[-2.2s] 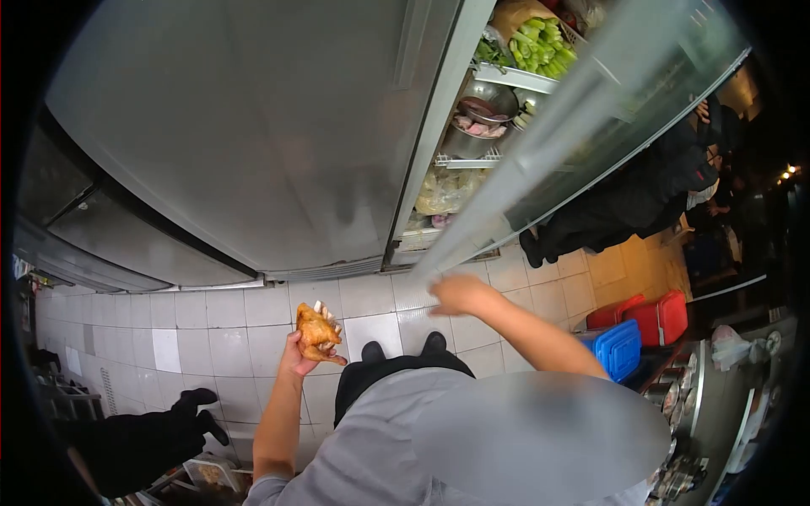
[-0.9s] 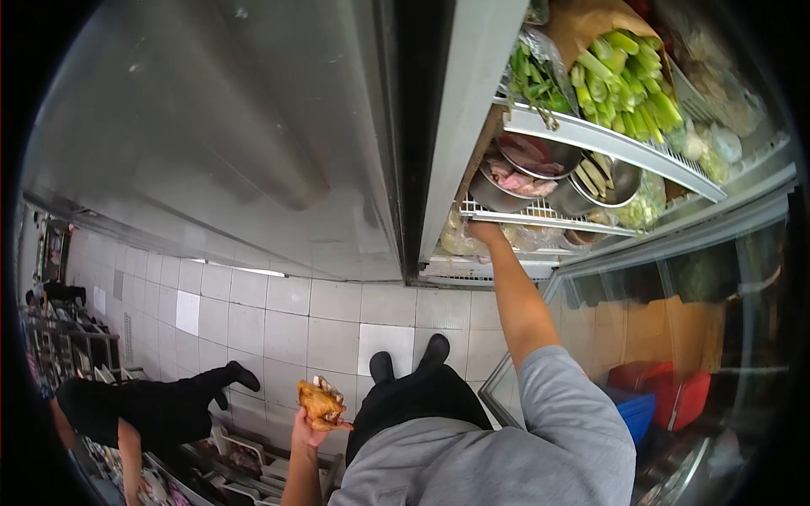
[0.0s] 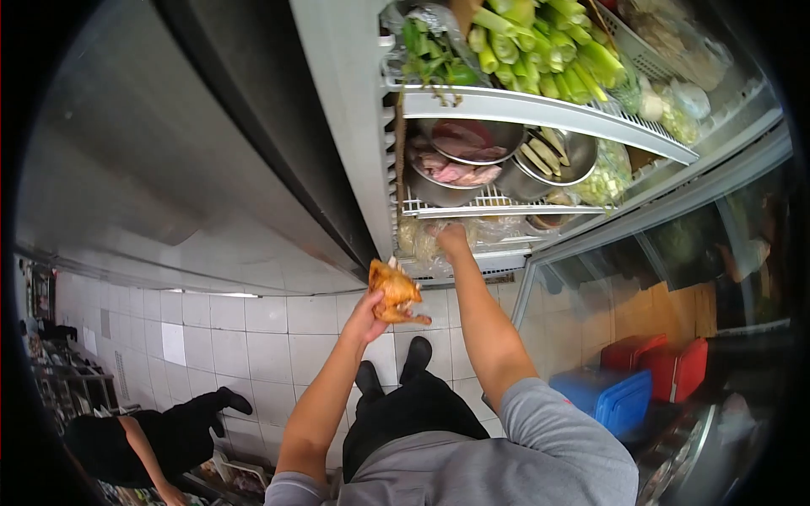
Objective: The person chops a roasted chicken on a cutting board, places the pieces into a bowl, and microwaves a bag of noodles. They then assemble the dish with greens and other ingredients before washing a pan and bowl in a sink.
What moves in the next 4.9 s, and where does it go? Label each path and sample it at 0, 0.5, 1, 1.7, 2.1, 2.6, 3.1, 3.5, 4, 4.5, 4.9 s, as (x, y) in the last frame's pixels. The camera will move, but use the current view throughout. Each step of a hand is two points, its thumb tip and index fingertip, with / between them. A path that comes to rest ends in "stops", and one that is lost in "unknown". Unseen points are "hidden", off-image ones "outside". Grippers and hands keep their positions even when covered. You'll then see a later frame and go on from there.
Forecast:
glass refrigerator door: (645, 329) (645, 329) (645, 329) (645, 329) (645, 329) (645, 329) (638, 333) (507, 334) hidden hidden hidden
roasted chicken leg quarter: (394, 291) (433, 252) (437, 245) (428, 242) (396, 303) (297, 406) (218, 434) (167, 394) (116, 392) (93, 387) (72, 367)
roasted chicken breast and wing quarter: (387, 324) (450, 243) (452, 238) (424, 274) (411, 293) (310, 397) (224, 425) (165, 380) (112, 380) (89, 378) (70, 362)
small bag of noodles: hidden hidden (492, 238) (469, 290) (462, 344) (451, 416) (489, 461) (378, 393) (104, 324) (87, 334) (77, 323)
large clear bag of noodle portions: (428, 240) (467, 249) (478, 241) (464, 240) (429, 235) (419, 251) (419, 251) (419, 251) hidden hidden hidden
left hand: (377, 292)/(394, 281) (417, 242)/(437, 241) (419, 235)/(440, 232) (408, 232)/(428, 225) (379, 302)/(398, 295) (278, 407)/(308, 394) (203, 437)/(218, 419) (157, 400)/(168, 380) (112, 402)/(117, 381) (90, 396)/(92, 380) (70, 373)/(73, 364)
right hand: (425, 227)/(434, 220) (457, 255)/(449, 235) (487, 246)/(500, 224) (475, 265)/(478, 256) (437, 207)/(448, 196) (451, 396)/(443, 387) (486, 443)/(483, 444) (371, 377)/(373, 374) (89, 320)/(98, 322) (77, 335)/(85, 339) (71, 325)/(74, 327)

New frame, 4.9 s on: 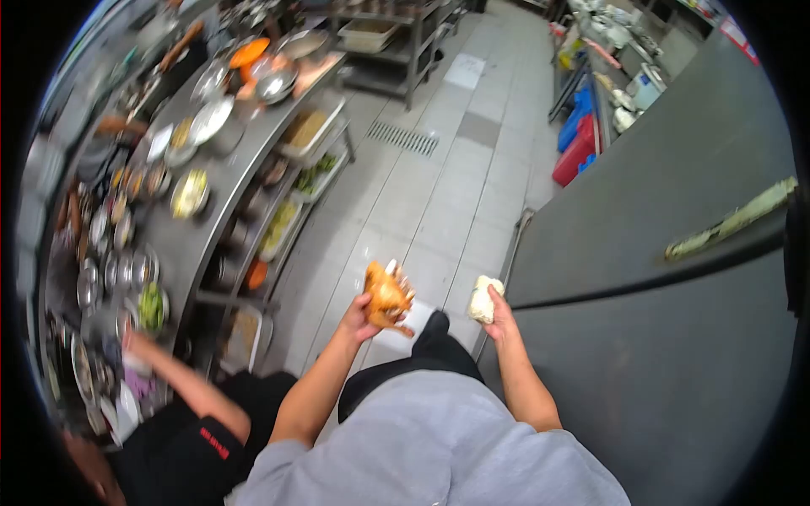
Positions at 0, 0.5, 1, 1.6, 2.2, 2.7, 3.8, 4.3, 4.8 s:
roasted chicken leg quarter: (385, 297) (410, 117) (484, 26) outside outside outside outside outside outside
roasted chicken breast and wing quarter: (401, 283) (423, 114) (492, 26) (491, 0) outside outside outside outside outside
small bag of noodles: (485, 299) (525, 155) (549, 59) (558, 9) outside outside outside hidden hidden
left hand: (367, 294)/(396, 281) (395, 102)/(416, 115) (477, 17)/(488, 29) outside/(488, 1) outside outside outside outside outside
right hand: (489, 286)/(482, 282) (523, 148)/(527, 148) (546, 131)/(545, 138) (556, 3)/(556, 5) outside outside outside outside outside

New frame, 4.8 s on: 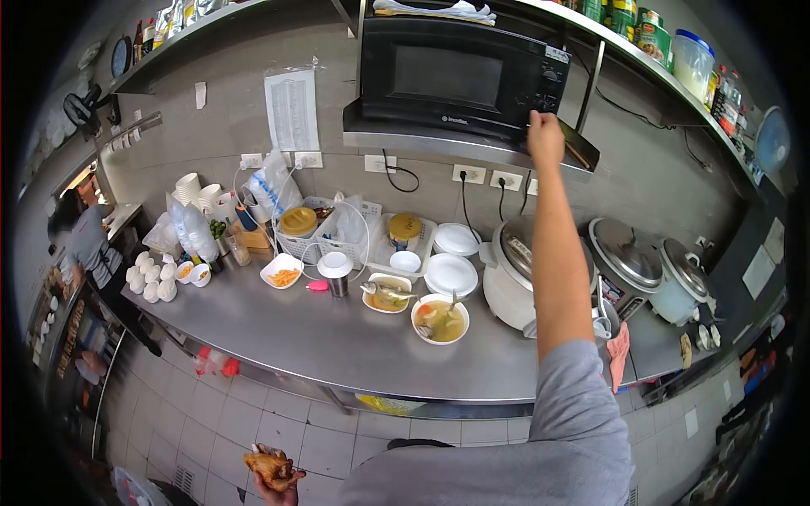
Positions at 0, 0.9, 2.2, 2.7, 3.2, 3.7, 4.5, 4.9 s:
roasted chicken leg quarter: (271, 469) (292, 438) (293, 461) outside hidden hidden hidden hidden
roasted chicken breast and wing quarter: (276, 455) (293, 425) hidden outside hidden hidden hidden hidden
left hand: (254, 474)/(259, 452) (271, 444)/(280, 426) (280, 469)/(289, 451) outside unknown
right hand: (528, 113)/(534, 120) (507, 122)/(519, 95) (538, 111)/(535, 107) (223, 503)/(215, 493) unknown

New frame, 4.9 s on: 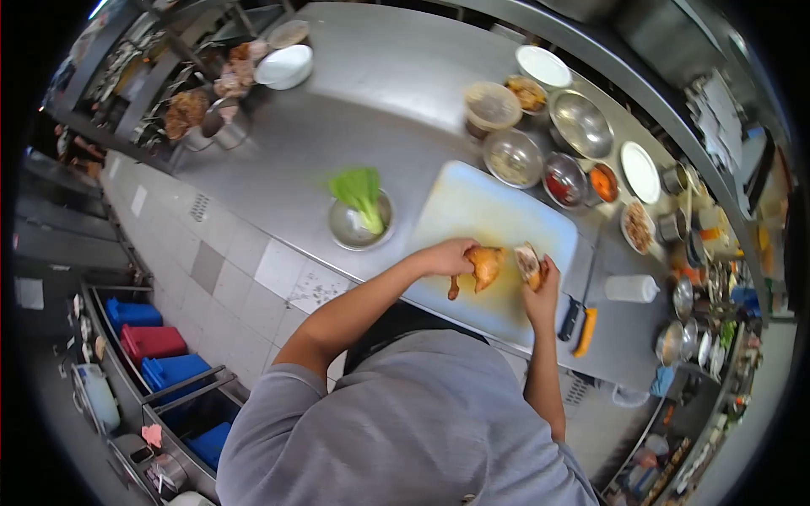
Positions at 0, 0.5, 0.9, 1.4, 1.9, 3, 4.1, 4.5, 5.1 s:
roasted chicken leg quarter: (481, 267) (359, 220) (359, 219) (562, 207) (641, 171) (621, 143) stops
roasted chicken breast and wing quarter: (529, 266) (519, 251) (519, 264) (556, 329) (611, 397) (601, 385) (490, 308) (482, 316) (502, 312)
small steel bowl with leafy greens: (361, 215) (361, 215) (355, 216) (568, 202) (640, 169) (618, 143) stops
white square dish of chopped meat: (638, 228) (638, 228) (638, 228) (638, 228) (638, 228) (643, 230) (647, 267) stops
steel mixing bowl: (682, 299) (682, 299) (682, 299) (682, 299) (682, 299) (682, 299) (682, 299) (682, 299) (703, 291)
left hand: (465, 269)/(477, 250) (348, 235)/(345, 203) (336, 218)/(338, 209) (544, 196)/(549, 187) (640, 169)/(636, 164) (634, 221)/(631, 215) (517, 334)/(516, 307) (532, 345)/(527, 316) (551, 348)/(539, 308)
right hand: (528, 281)/(545, 256) (515, 267)/(528, 240) (518, 282)/(531, 255) (585, 351)/(591, 320) (632, 407)/(640, 388) (623, 395)/(630, 375) (586, 364)/(593, 345) (667, 303)/(675, 304) (691, 313)/(692, 312)

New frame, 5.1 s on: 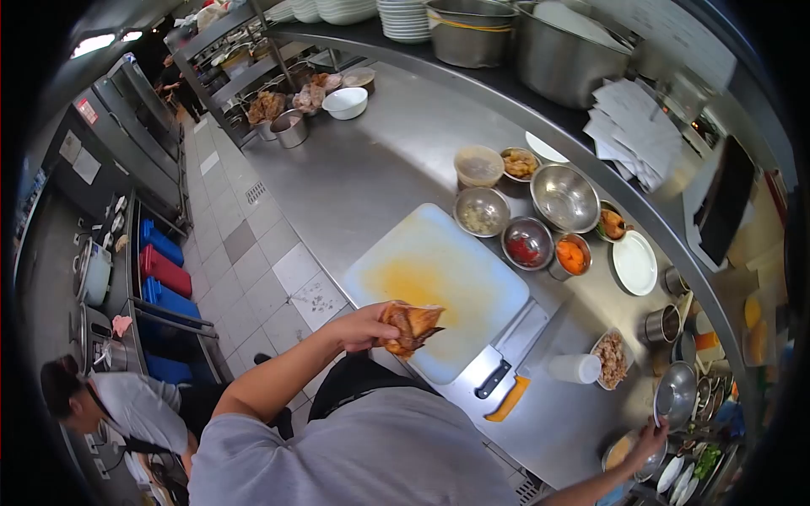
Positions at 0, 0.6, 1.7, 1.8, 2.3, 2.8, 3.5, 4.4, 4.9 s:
roasted chicken breast and wing quarter: (410, 326) (376, 231) (320, 132) stops
steel mixing bowl: (675, 396) (370, 225) (321, 132) stops
small piece of roasted chicken: hidden hidden (315, 62) (319, 65) (313, 117) hidden hidden hidden hidden
blue cloth: (606, 495) (606, 495) (606, 495) (606, 495) (606, 495) (606, 495) (606, 495) (606, 495) (591, 488)
left hand: (397, 333)/(419, 313) (350, 214)/(362, 192) (320, 68)/(317, 62) (319, 73)/(320, 65) (308, 104)/(307, 98) (327, 198)/(334, 192) (378, 345)/(389, 338) (437, 379)/(451, 370) (528, 474)/(542, 472)
right hand: (652, 420)/(655, 418) (375, 252)/(374, 246) (349, 192)/(357, 192) (349, 193)/(357, 192) (333, 226)/(343, 222) (379, 321)/(392, 313) (501, 395)/(527, 398) (583, 503)/outside (586, 495)/(599, 496)

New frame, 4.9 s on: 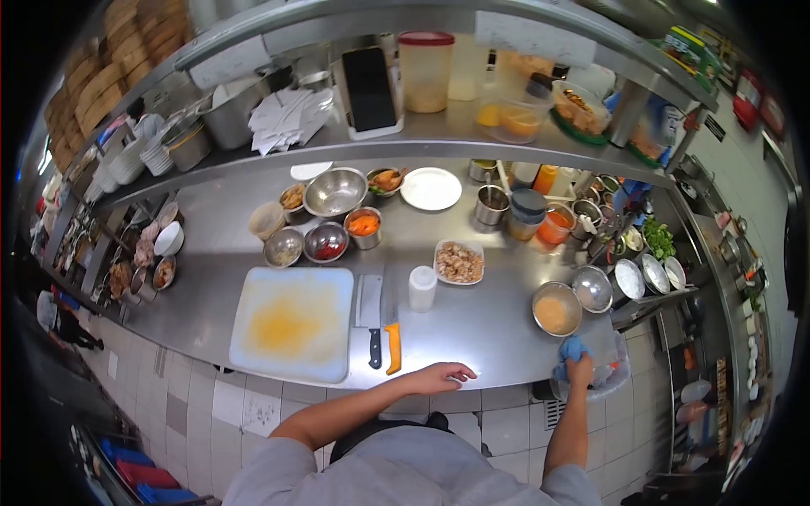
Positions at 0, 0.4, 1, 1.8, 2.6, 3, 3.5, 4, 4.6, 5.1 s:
blue cloth: (570, 354) (478, 365) (453, 359) (478, 363) (488, 355) stops
tall translucent plastic container: (425, 75) (425, 75) (425, 75) (425, 75) (425, 75) (421, 79) (435, 93) (430, 130) (442, 350) (442, 347)
pink round lid: (427, 38) (427, 38) (427, 38) (427, 38) (427, 38) (421, 43) (435, 49) (436, 81) (483, 350) (477, 334)
left hand: (459, 385)/(472, 375) (502, 350)/(508, 339) (467, 390)/(474, 373) (471, 367)/(477, 359) (347, 343)/(349, 327) (372, 292)/(379, 274) (403, 149)/(401, 140) (380, 177)/(379, 152) (422, 351)/(415, 329) (408, 340)/(418, 336)
right hand: (569, 362)/(583, 352) (499, 371)/(502, 359) (457, 372)/(461, 358) (491, 365)/(495, 350) (432, 106)/(454, 73) (399, 59)/(449, 30) (409, 64)/(459, 45) (411, 117)/(461, 78) (473, 343)/(482, 319) (462, 340)/(466, 312)

